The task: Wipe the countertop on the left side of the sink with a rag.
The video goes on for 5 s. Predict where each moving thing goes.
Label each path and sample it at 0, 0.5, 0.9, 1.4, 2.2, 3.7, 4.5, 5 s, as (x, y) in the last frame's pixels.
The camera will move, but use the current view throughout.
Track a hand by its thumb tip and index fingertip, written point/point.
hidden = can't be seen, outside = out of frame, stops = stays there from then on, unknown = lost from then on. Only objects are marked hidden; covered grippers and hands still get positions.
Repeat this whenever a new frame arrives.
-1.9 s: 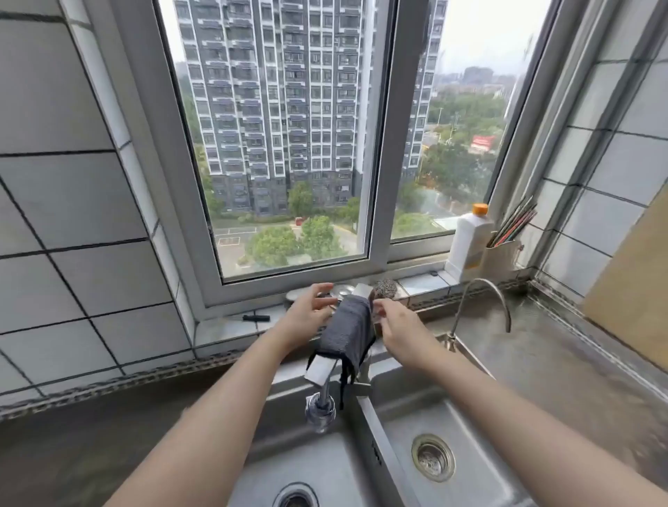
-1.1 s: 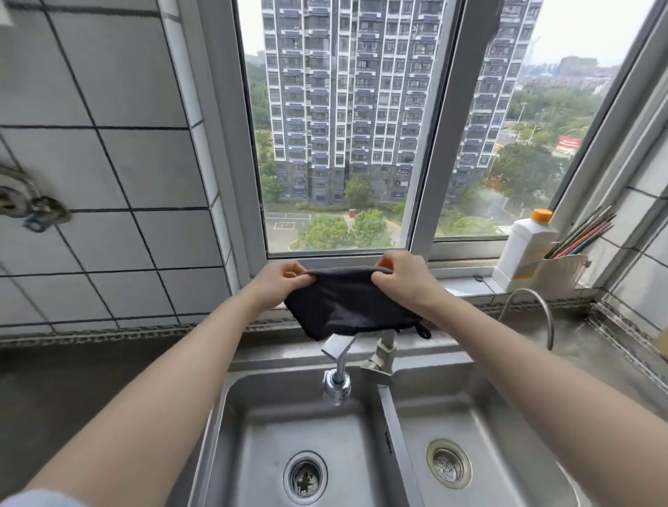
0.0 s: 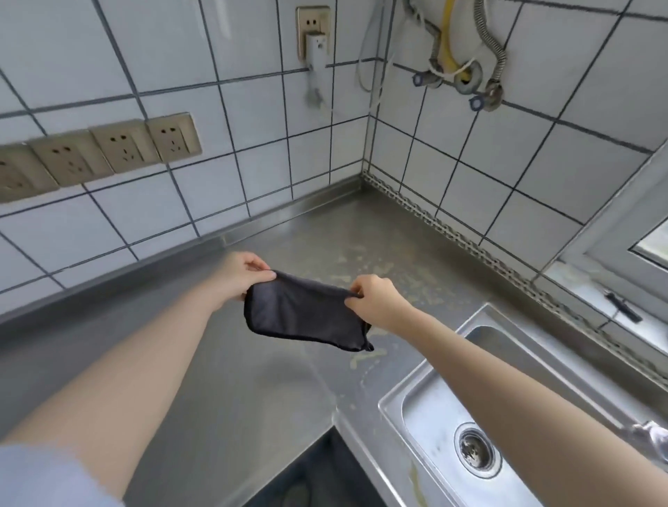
dark gray rag: (306, 312) (271, 313) (273, 310) (321, 259) (335, 231) (369, 234) (401, 241) (385, 241)
left hand: (275, 274)/(270, 274) (248, 279)/(246, 270) (236, 273)/(236, 266) (267, 260)/(258, 246) (273, 258)/(263, 247) stops
right hand: (350, 298)/(352, 302) (303, 308)/(300, 298) (259, 314)/(249, 300) (309, 252)/(309, 240) (323, 224)/(330, 214) (357, 229)/(356, 219) (391, 232)/(396, 223) (372, 233)/(377, 223)

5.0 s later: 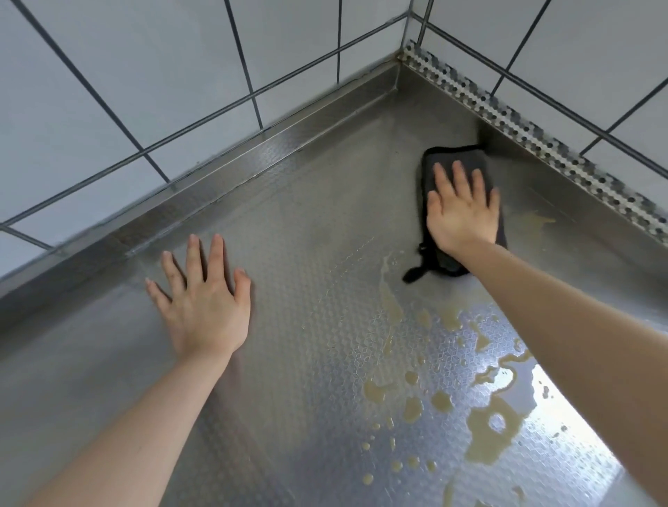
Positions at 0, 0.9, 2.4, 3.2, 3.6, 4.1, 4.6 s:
dark gray rag: (459, 207) (382, 235) (365, 401) (387, 456) (429, 373) (469, 345) (465, 324)
left hand: (236, 272)/(216, 241) (237, 268)/(215, 239) (238, 323)/(222, 289) (238, 327)/(220, 293) (231, 334)/(219, 304) (341, 308)/(336, 277) (370, 293)/(354, 264)
right hand: (433, 193)/(440, 166) (354, 231)/(351, 198) (337, 407)/(323, 357) (351, 479)/(341, 411) (396, 374)/(390, 323) (438, 343)/(426, 300) (437, 325)/(418, 286)

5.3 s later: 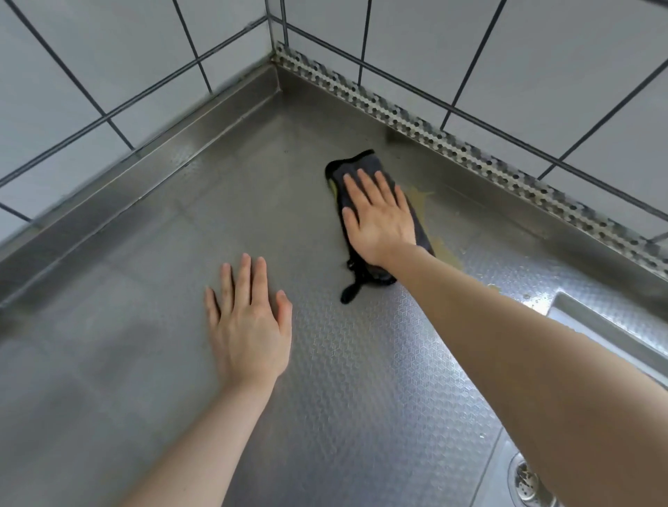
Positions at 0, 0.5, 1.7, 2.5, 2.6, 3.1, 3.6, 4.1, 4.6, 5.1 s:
dark gray rag: (374, 214) (382, 238) (380, 233) (433, 258) (437, 250) (450, 268) (508, 272) (476, 282) (485, 297) (523, 297)
right hand: (348, 206)/(351, 175) (379, 231)/(360, 193) (348, 227)/(347, 194) (404, 245)/(431, 212) (411, 235)/(439, 203) (451, 245)/(451, 206) (540, 270)/(520, 240) (462, 287)/(462, 247) (460, 307)/(466, 269) (490, 299)/(521, 273)

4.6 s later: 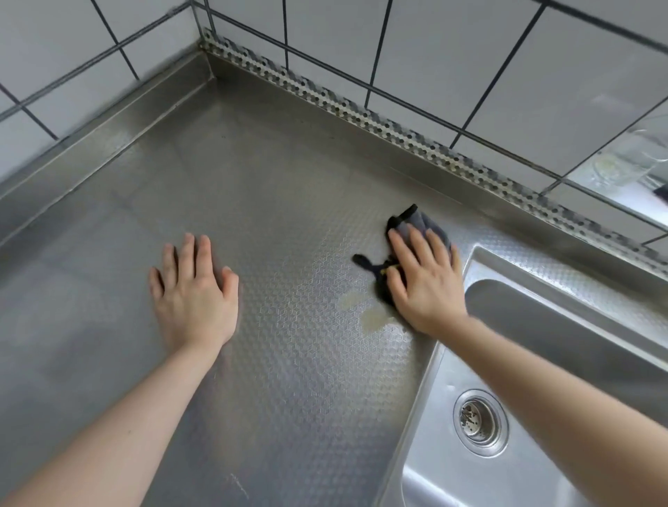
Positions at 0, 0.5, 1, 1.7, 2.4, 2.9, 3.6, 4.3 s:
dark gray rag: (413, 256) (447, 254) (399, 247) (307, 339) (428, 247) (385, 302) (393, 317) (347, 401)
left hand: (223, 271)/(199, 244) (223, 271)/(198, 245) (224, 271)/(199, 243) (221, 273)/(198, 244) (222, 270)/(198, 241) (219, 271)/(199, 245) (213, 377)/(208, 342) (212, 431)/(195, 383)
right hand: (393, 267)/(398, 234) (419, 258)/(445, 234) (391, 253)/(379, 226) (296, 382)/(277, 342) (405, 257)/(406, 227) (362, 330)/(354, 292) (366, 334)/(361, 295) (303, 426)/(312, 374)

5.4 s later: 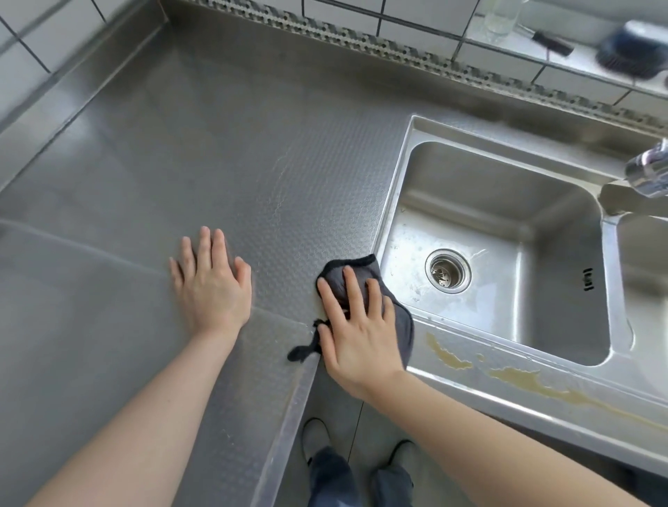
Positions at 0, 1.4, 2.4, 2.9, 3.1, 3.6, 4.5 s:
dark gray rag: (363, 308) (446, 345) (555, 390) (590, 395) (608, 402) (607, 397) (521, 314)
left hand: (232, 262)/(212, 236) (375, 314)/(366, 289) (430, 320)/(409, 294) (424, 321)/(409, 302) (425, 322)/(408, 302) (424, 320)/(411, 303) (493, 300)/(475, 269)
right hand: (323, 321)/(328, 281) (413, 345)/(415, 311) (540, 416)/(520, 370) (579, 373)/(559, 353) (605, 395)/(596, 357) (594, 390)/(589, 376) (527, 279)/(528, 274)

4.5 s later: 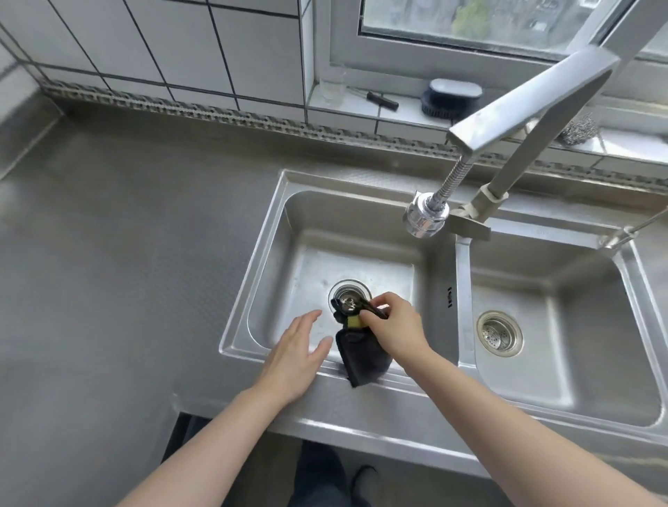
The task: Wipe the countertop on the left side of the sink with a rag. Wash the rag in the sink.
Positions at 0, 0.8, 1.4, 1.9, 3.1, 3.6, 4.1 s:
dark gray rag: (361, 343) (369, 290) (379, 279) (393, 274) (395, 276) (382, 267) (378, 267)
metal faucet handle: (467, 227) (467, 227) (464, 213) (476, 201) stops
left hand: (329, 336)/(322, 307) (362, 283)/(365, 275) (376, 266)/(372, 264) (389, 248)/(387, 257) (377, 281)/(381, 254) (361, 247)/(358, 254) (375, 239)/(383, 259)
right hand: (363, 311)/(367, 305) (480, 250)/(486, 251) (477, 236)/(474, 241) (403, 299)/(402, 278) (378, 249)/(380, 256) (389, 238)/(373, 246) (385, 247)/(388, 250)

